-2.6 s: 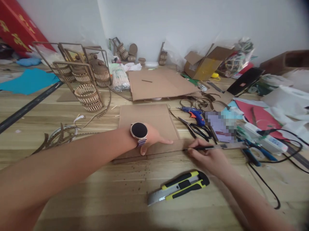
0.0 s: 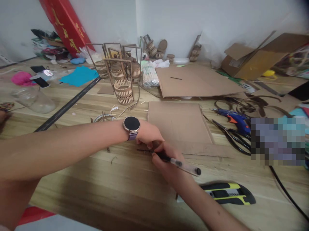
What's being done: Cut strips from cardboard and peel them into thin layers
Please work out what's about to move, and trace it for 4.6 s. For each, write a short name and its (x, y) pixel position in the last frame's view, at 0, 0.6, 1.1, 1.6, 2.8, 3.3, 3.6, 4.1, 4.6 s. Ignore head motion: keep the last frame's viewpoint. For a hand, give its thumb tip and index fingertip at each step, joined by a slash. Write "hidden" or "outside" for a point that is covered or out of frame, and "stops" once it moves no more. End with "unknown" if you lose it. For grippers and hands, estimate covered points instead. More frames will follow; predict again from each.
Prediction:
black and clear pen: (175, 162) (196, 168) (169, 165) (189, 160) (193, 123) (189, 119) stops
yellow and black utility knife: (220, 193) (220, 193) (220, 193) (220, 193) (220, 193) (220, 193) (241, 178) (234, 161) (234, 160)
long cardboard strip with a white and green printed side: (187, 149) (185, 150) (185, 150) (187, 150) (193, 130) (193, 130) (193, 130) (187, 126) (188, 119)
left hand: (149, 146)/(162, 152) (148, 146)/(168, 150) (149, 145)/(168, 150) (148, 146)/(167, 150) (160, 167)/(161, 167) (166, 160)/(166, 157) (169, 158)/(172, 145) (160, 125)/(161, 125) (155, 126)/(152, 124)
right hand: (155, 154)/(155, 156) (170, 158)/(167, 155) (150, 155)/(149, 156) (166, 154)/(165, 157) (206, 119)/(203, 112) (209, 204)/(196, 182) (225, 176)/(222, 171) (209, 147)/(211, 146) (213, 147)/(217, 148)

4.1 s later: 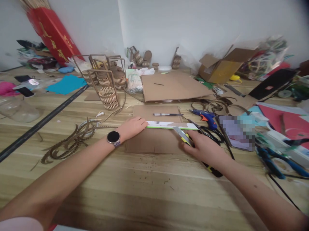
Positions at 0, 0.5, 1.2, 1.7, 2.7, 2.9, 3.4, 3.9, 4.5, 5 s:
yellow and black utility knife: (198, 151) (200, 151) (198, 165) (197, 149) (184, 163) (182, 165) (178, 152) (176, 156) stops
left hand: (143, 126)/(144, 127) (137, 128)/(135, 126) (143, 147)/(141, 144) (146, 151)/(146, 142) (146, 147)/(146, 144) (146, 147)/(146, 144) (151, 138)/(155, 133) (159, 146)/(164, 135) stops
right hand: (183, 142)/(185, 142) (187, 142)/(191, 143) (183, 144)/(182, 147) (194, 139)/(190, 132) (183, 162)/(178, 150) (180, 163)/(176, 150) (173, 158)/(172, 156) (162, 160)/(163, 161) (173, 162)/(163, 163) (173, 160)/(164, 163)

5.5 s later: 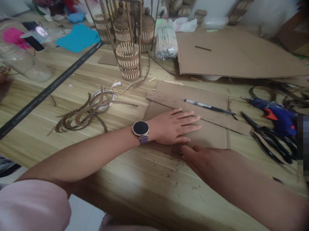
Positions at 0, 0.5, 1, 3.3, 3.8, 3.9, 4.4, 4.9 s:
yellow and black utility knife: (223, 167) (236, 175) (234, 174) (245, 176) (242, 176) (240, 176) (237, 176) (249, 181)
small brown cardboard sheet: (188, 125) (188, 125) (188, 125) (188, 125) (182, 126) stops
left hand: (188, 141)/(199, 127) (189, 141)/(199, 126) (188, 145)/(199, 128) (187, 145)/(197, 127) (194, 143)/(196, 122) stops
right hand: (205, 163)/(190, 162) (206, 163)/(185, 158) (204, 161)/(188, 162) (217, 165)/(203, 165) unknown

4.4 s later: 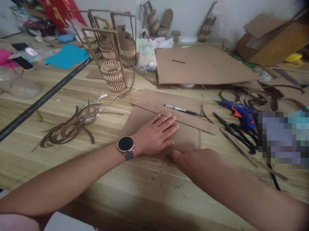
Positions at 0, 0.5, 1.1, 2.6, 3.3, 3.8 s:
yellow and black utility knife: (212, 170) (223, 173) (233, 179) hidden (185, 160) (185, 159)
left hand: (175, 143)/(177, 125) (174, 143)/(177, 126) (173, 143)/(177, 126) (174, 135)/(175, 119) (163, 118)/(168, 113) (164, 124)/(171, 117)
right hand: (196, 163)/(178, 162) (205, 166)/(190, 168) (215, 172)/(197, 170) unknown

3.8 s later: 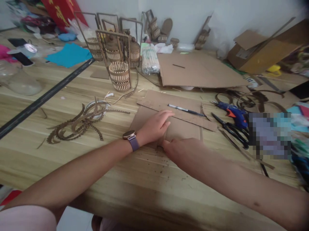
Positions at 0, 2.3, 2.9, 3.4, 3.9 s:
yellow and black utility knife: (189, 154) (241, 168) (195, 154) (193, 149) (192, 149)
small brown cardboard sheet: (168, 126) (176, 128) (178, 125) stops
left hand: (169, 123)/(175, 116) (147, 141)/(145, 140) (173, 130)/(172, 117) (174, 133)/(173, 118) (174, 133)/(173, 118)
right hand: (181, 151)/(169, 151) (210, 160)/(214, 162) (174, 151)/(172, 151) (174, 148)/(170, 150) (175, 148)/(170, 150)

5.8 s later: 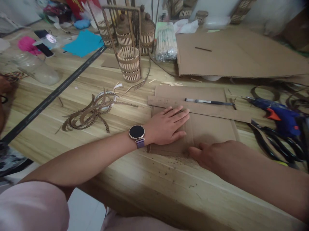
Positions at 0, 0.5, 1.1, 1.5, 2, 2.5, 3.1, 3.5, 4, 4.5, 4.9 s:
yellow and black utility knife: hidden (250, 165) (212, 157) (210, 156) (242, 163) (251, 166) (204, 160) (203, 158) (207, 158) (210, 158) (223, 160)

